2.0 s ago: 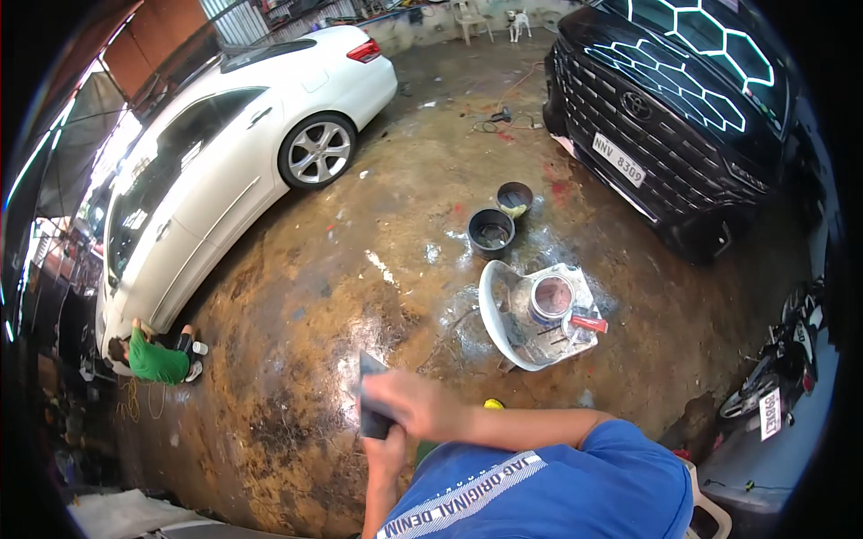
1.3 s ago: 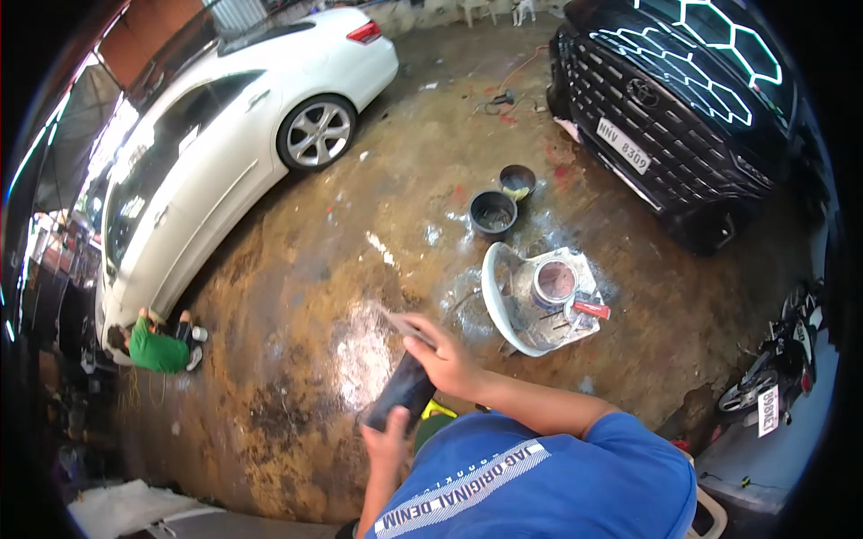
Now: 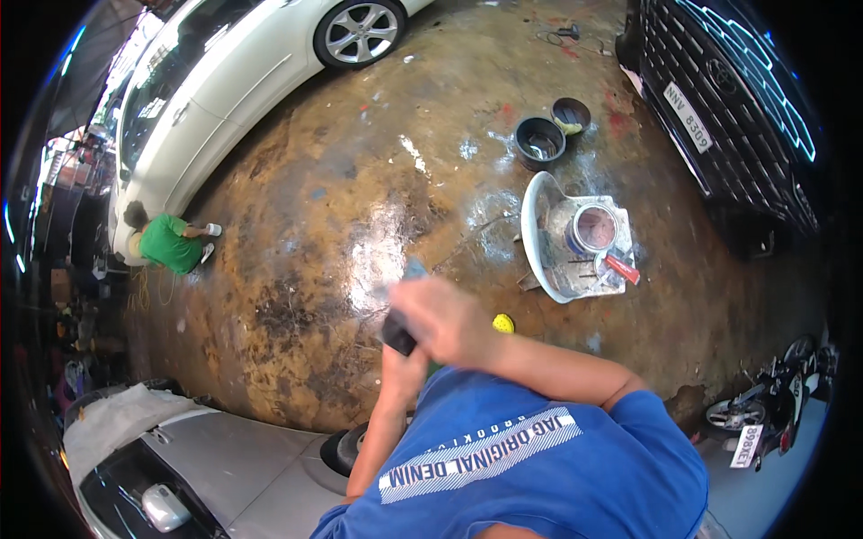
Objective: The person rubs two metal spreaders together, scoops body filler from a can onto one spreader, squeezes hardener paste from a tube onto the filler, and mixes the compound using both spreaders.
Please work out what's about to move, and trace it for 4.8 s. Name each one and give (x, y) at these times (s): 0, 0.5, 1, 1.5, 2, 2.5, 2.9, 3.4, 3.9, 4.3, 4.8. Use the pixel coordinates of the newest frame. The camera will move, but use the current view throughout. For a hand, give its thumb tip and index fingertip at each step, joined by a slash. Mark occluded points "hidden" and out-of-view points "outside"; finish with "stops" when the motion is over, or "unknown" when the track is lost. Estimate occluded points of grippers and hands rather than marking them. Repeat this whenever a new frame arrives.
dark mottled metal spreader: (401, 323) (425, 327) (430, 310) (428, 291) (436, 310) (410, 313) (421, 308) (433, 278) (439, 304) (448, 293) (492, 231)
plain gray metal spreader: (402, 299) (461, 249) (482, 272) (430, 375) (452, 301) (469, 240) (450, 274) (477, 290) (485, 310) (494, 303) (526, 259)
left hand: (433, 337)/(415, 307) (399, 334)/(412, 314) (398, 311)/(393, 288) (448, 319)/(419, 266) (447, 330)/(423, 276) (423, 325)/(402, 288) (426, 319)/(417, 297) (418, 313)/(432, 297) (421, 289)/(429, 294) (436, 301)/(441, 306) (429, 300)/(425, 306)
right hand: (416, 327)/(399, 295) (464, 260)/(451, 233) (487, 291)/(468, 261) (439, 361)/(414, 349) (434, 322)/(415, 300) (472, 216)/(470, 190) (444, 246)/(449, 222) (478, 257)/(466, 252) (478, 284)/(471, 277) (489, 274)/(483, 267) (542, 230)/(533, 220)

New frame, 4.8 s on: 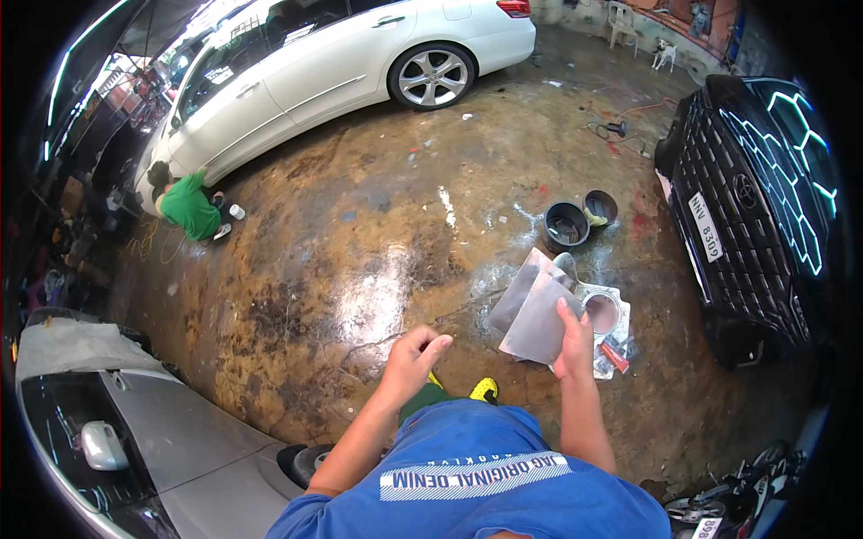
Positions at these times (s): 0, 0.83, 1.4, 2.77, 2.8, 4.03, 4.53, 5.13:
dark mottled metal spreader: (518, 290) (524, 261) (431, 240) (340, 271) (330, 286) (322, 341) (335, 294) (332, 294)
plain gray metal spreader: (541, 321) (528, 298) (444, 274) (344, 280) (347, 274) (361, 285) (355, 282) (348, 279)
left hand: (448, 335)/(441, 340) (472, 346)/(476, 329) (428, 324)/(437, 308) (354, 304)/(347, 263) (352, 307)/(348, 266) (359, 295)/(363, 276) (363, 312)/(352, 271) (360, 302)/(341, 254)
right hand: (561, 298)/(555, 288) (555, 292)/(551, 273) (469, 264)/(466, 248) (350, 293)/(336, 263) (344, 305)/(327, 279) (337, 340)/(310, 316) (347, 311)/(331, 280) (340, 303)/(328, 277)

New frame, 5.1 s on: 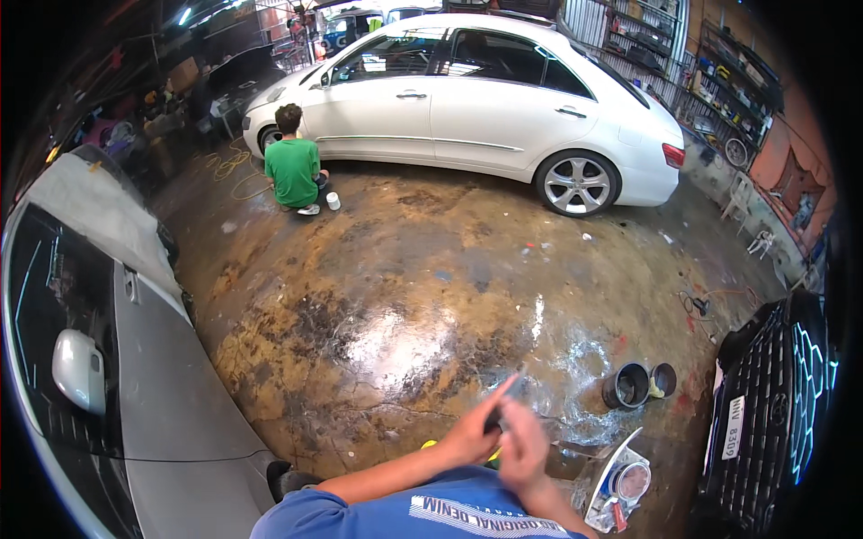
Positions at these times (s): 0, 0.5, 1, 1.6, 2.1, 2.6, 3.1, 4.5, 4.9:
dark mottled metal spreader: (504, 420) (565, 376) (510, 414) (516, 418) (539, 407) (563, 400) (544, 406) (565, 405) (501, 396)
plain gray metal spreader: (504, 399) (506, 404) (503, 363) (494, 396) (531, 377) (568, 361) (538, 373) (570, 372) (522, 363)
left hand: (502, 424)/(513, 373) (500, 419)/(507, 381) (486, 384)/(486, 367) (478, 410)/(470, 413) (466, 375)/(458, 387) (469, 392)/(469, 385) (472, 390)/(470, 351) (424, 459)/(423, 473) (502, 418)/(508, 401)
right hand: (506, 431)/(510, 403) (586, 363)/(595, 343) (524, 394)/(527, 374) (538, 409)/(534, 400) (565, 398)/(564, 390) (588, 395)/(588, 384) (567, 401)/(567, 395) (597, 402)/(597, 391) (534, 396)/(535, 379)

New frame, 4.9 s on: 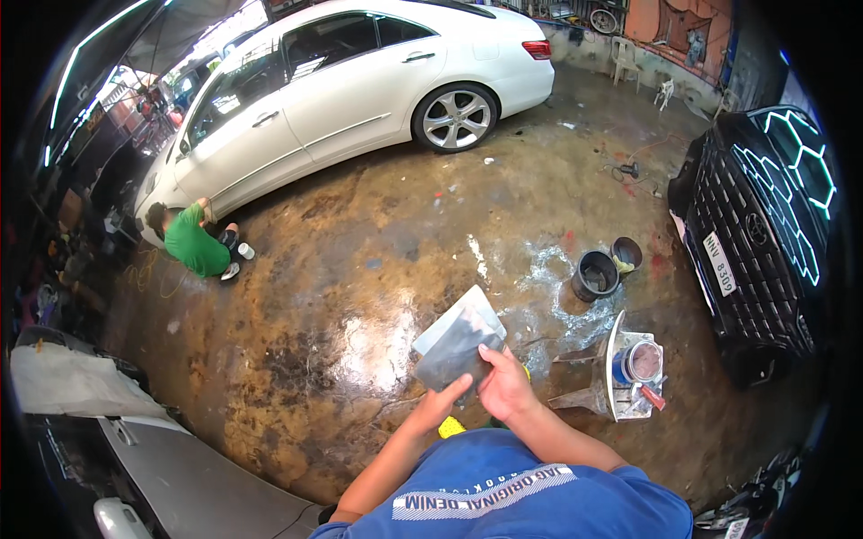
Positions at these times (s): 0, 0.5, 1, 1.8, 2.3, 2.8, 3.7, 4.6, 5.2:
dark mottled metal spreader: (454, 358) (442, 348) (442, 365) (438, 363) (446, 349) (442, 371) (463, 381) (464, 351) (467, 382)
plain gray metal spreader: (456, 318) (444, 418) (467, 367) (453, 366) (455, 402) (466, 375) (492, 317) (504, 350) (510, 374)
left hand: (466, 377)/(468, 357) (455, 386)/(455, 355) (467, 404)/(434, 339) (460, 399)/(431, 340) (462, 384)/(437, 322) (434, 365)/(424, 338) (475, 398)/(459, 357) (452, 385)/(457, 379) (416, 372)/(423, 371)
right hand: (484, 344)/(478, 327) (460, 418)/(441, 402) (465, 383)/(455, 357) (455, 380)/(446, 354) (456, 396)/(443, 376) (483, 376)/(472, 350) (496, 314)/(490, 296) (517, 323)/(502, 315) (510, 358)/(508, 355)

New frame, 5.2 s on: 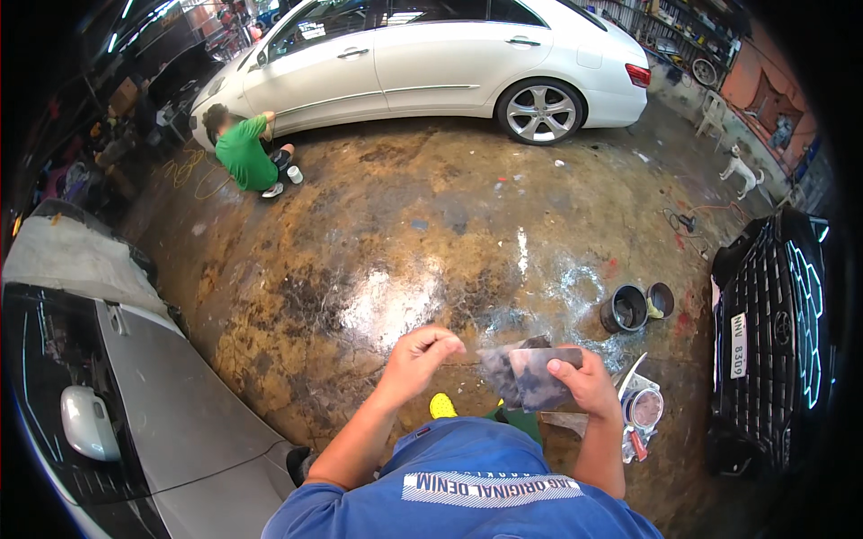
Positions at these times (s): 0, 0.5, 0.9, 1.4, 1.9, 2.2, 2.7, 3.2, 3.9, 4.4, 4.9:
dark mottled metal spreader: (500, 371) (531, 332) (526, 331) (518, 330) (513, 332) (496, 325) (493, 294) (565, 306) (495, 350) (515, 342) (493, 360)
plain gray metal spreader: (543, 376) (564, 352) (559, 352) (553, 349) (545, 350) (532, 343) (516, 326) (484, 339) (476, 337) (485, 345) (485, 337)
left hand: (457, 345)/(463, 346) (454, 346)/(451, 312) (457, 355)/(464, 344) (449, 352)/(452, 358) (447, 423)/(446, 428) (432, 405)/(433, 417) (459, 380)/(463, 360) (480, 347)/(483, 314) (491, 372)/(484, 305) (495, 378)/(493, 311) (487, 374)/(490, 306)
right hand: (551, 360)/(547, 357) (581, 336)/(575, 331) (574, 337)/(568, 332) (565, 333)/(561, 333) (554, 336)/(551, 331) (541, 327)/(538, 323) (537, 311)/(526, 300) (571, 304)/(570, 290) (490, 363)/(487, 343) (501, 350)/(507, 324) (491, 367)/(492, 349)

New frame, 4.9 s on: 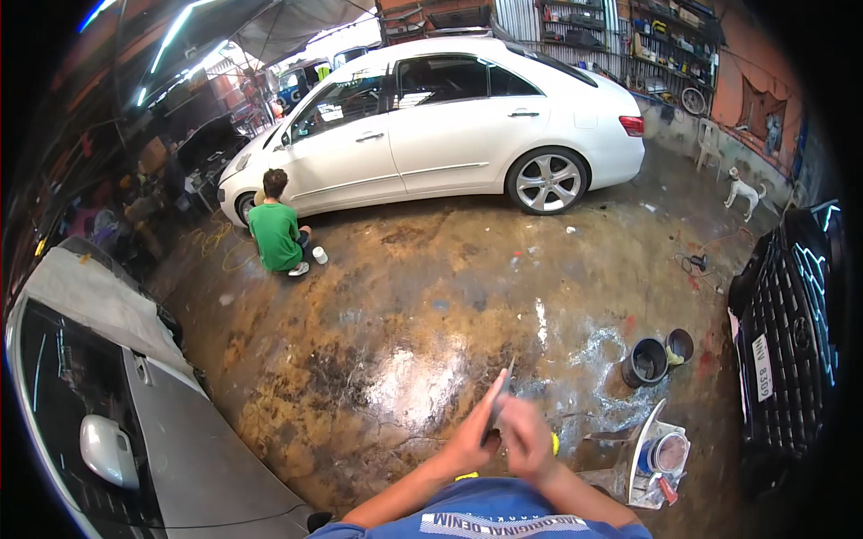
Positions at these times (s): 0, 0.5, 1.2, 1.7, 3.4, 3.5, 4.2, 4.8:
dark mottled metal spreader: (504, 420) (479, 452) (474, 414) (524, 389) (536, 407) (533, 406) (557, 426) (603, 485)
plain gray metal spreader: (498, 402) (490, 391) (486, 393) (460, 415) (516, 374) (512, 374) (552, 396) (598, 480)
left hand: (501, 435)/(500, 373) (485, 429)/(486, 369) (481, 429)/(481, 398) (453, 419)/(456, 399) (462, 433)/(454, 414) (461, 445)/(454, 428) (464, 483)/(451, 489) (593, 432)/(602, 416)
right hand: (503, 427)/(502, 410) (483, 454)/(475, 433) (484, 434)/(483, 400) (538, 377)/(544, 360) (553, 399)/(539, 391) (550, 399)/(537, 391) (569, 424)/(559, 421) (610, 502)/(610, 494)

